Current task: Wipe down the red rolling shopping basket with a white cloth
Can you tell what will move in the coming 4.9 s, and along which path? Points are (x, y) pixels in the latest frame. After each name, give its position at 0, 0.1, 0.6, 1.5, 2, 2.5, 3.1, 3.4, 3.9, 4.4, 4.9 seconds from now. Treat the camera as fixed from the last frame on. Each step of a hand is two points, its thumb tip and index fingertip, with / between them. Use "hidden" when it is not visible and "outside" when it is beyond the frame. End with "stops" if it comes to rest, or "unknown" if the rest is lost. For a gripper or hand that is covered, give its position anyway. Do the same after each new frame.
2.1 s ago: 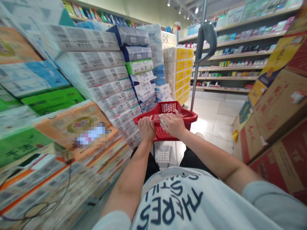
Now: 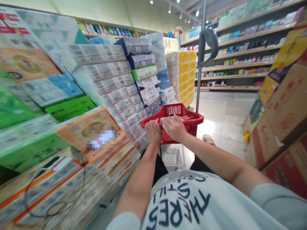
red rolling shopping basket: (173, 122) (173, 122) (173, 122) (174, 123) (176, 121) (177, 121) (177, 119) stops
left hand: (158, 124)/(158, 119) (158, 124)/(158, 119) (157, 124)/(157, 119) (151, 122)/(153, 119) (160, 122)/(162, 117) (159, 121)/(161, 116) (165, 122)/(166, 116) (165, 121)/(163, 115) (162, 118)/(161, 114) (165, 123)/(166, 116) (164, 122)/(164, 116)
right hand: (164, 126)/(162, 120) (163, 125)/(162, 119) (161, 125)/(160, 120) (165, 125)/(165, 117) (165, 125)/(163, 120) (167, 125)/(164, 118) (172, 129)/(167, 122) (173, 129)/(167, 122) (170, 127)/(164, 121) stops

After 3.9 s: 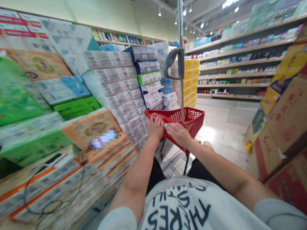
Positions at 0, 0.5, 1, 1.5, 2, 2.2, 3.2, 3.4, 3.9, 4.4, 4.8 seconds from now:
left hand: (163, 122)/(163, 118) (166, 126)/(167, 120) (165, 126)/(165, 120) (163, 126)/(163, 120) (164, 128)/(163, 121) (163, 127)/(162, 122) (165, 128)/(164, 122) stops

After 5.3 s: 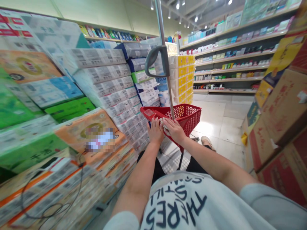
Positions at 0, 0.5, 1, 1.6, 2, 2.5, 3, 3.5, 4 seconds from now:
white cloth: (165, 125) (166, 125) (169, 117) (165, 125) (162, 126) (163, 127) (163, 125) (162, 119) (160, 114)
right hand: (166, 129)/(164, 122) (168, 127)/(165, 120) (171, 120)/(167, 116) (168, 127)/(164, 121) (166, 129)/(161, 124) (165, 129)/(161, 125) (165, 127)/(161, 126) (165, 120)/(160, 118) (166, 117)/(159, 115)

